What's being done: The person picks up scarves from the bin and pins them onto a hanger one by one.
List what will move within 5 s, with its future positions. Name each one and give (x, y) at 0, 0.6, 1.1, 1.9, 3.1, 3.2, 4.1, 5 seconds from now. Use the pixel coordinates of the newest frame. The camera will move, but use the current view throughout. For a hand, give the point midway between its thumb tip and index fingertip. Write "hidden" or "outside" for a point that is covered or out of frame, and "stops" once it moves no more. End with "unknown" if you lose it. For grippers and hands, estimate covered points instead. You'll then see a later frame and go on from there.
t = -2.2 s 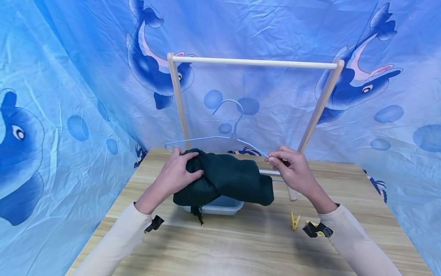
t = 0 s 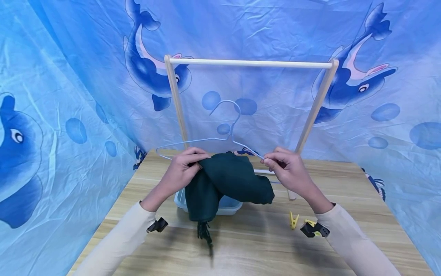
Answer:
light blue hanger: (229, 140) (227, 142) (224, 143) (225, 139) (222, 144) (221, 145) (219, 146) (216, 143)
left hand: (202, 160) (202, 161) (205, 163) (207, 173) (212, 166) (211, 164) (210, 166) (213, 175)
right hand: (261, 163) (256, 163) (257, 165) (256, 163) (253, 166) stops

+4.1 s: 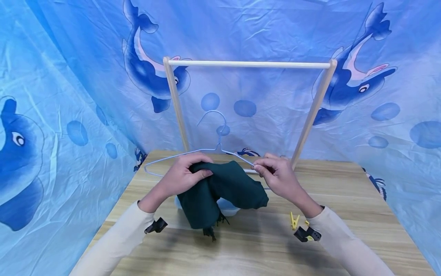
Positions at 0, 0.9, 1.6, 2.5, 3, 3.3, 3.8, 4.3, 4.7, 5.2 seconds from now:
dark green scarf: (219, 184) (219, 188) (219, 190) (211, 192) (205, 183) (203, 178) (205, 174) (204, 180) (203, 182) (204, 191)
left hand: (209, 169) (212, 177) (218, 178) (205, 164) (198, 154) (191, 148) (187, 148) (196, 155) (195, 154) (207, 170)

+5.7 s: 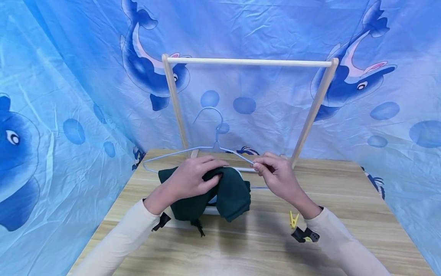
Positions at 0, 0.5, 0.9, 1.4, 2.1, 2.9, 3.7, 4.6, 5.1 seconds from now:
dark green scarf: (210, 193) (212, 191) (211, 184) (213, 191) (215, 197) (214, 199) (216, 202) stops
light blue hanger: (216, 146) (218, 141) (217, 142) (215, 142) (215, 138) (215, 132) stops
left hand: (220, 172) (224, 178) (218, 161) (226, 171) (231, 177) (227, 181) (242, 182) (245, 181) (238, 178)
right hand: (249, 167) (252, 163) (249, 162) (249, 163) (250, 160) (254, 154) stops

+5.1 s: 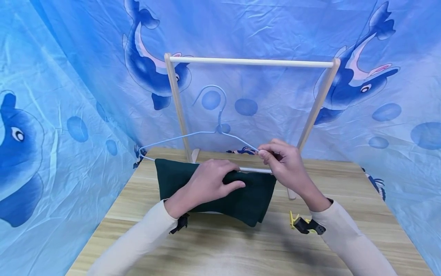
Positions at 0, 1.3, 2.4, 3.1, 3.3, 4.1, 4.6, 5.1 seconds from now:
dark green scarf: (219, 204) (219, 195) (223, 195) (222, 197) (222, 197) (218, 197) stops
left hand: (239, 179) (218, 176) (200, 178) (195, 180) (193, 175) (163, 156) (159, 156) (154, 154)

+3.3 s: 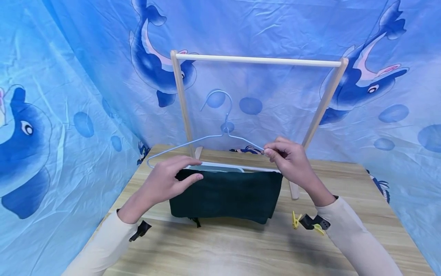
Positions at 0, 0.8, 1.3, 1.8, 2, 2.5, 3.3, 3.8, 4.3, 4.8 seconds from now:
dark green scarf: (225, 195) (222, 195) (221, 195) (220, 192) (219, 191) (216, 189) (215, 187) stops
light blue hanger: (226, 133) (226, 134) (224, 133) (222, 130) (221, 129) (222, 130) (218, 128) stops
left hand: (198, 172) (168, 153) (164, 153) (159, 151) (156, 148) (154, 148) stops
right hand: (262, 152) (261, 153) (260, 151) (259, 150) (259, 149) (263, 147) (309, 173) (311, 200) (311, 222) (314, 228)

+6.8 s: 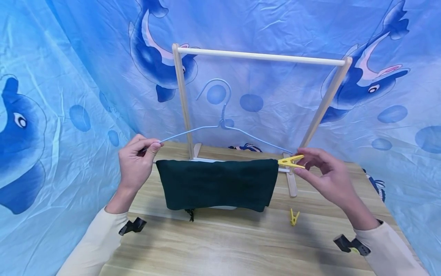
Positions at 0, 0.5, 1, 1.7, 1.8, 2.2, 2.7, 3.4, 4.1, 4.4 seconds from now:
yellow clothespin: (291, 162) (261, 149) (221, 147) (180, 152) (177, 153) (172, 156) (169, 159) stops
right hand: (294, 163) (263, 149) (219, 147) (176, 150) (172, 150) (166, 152) (162, 155) (164, 155) (216, 149) (247, 155)

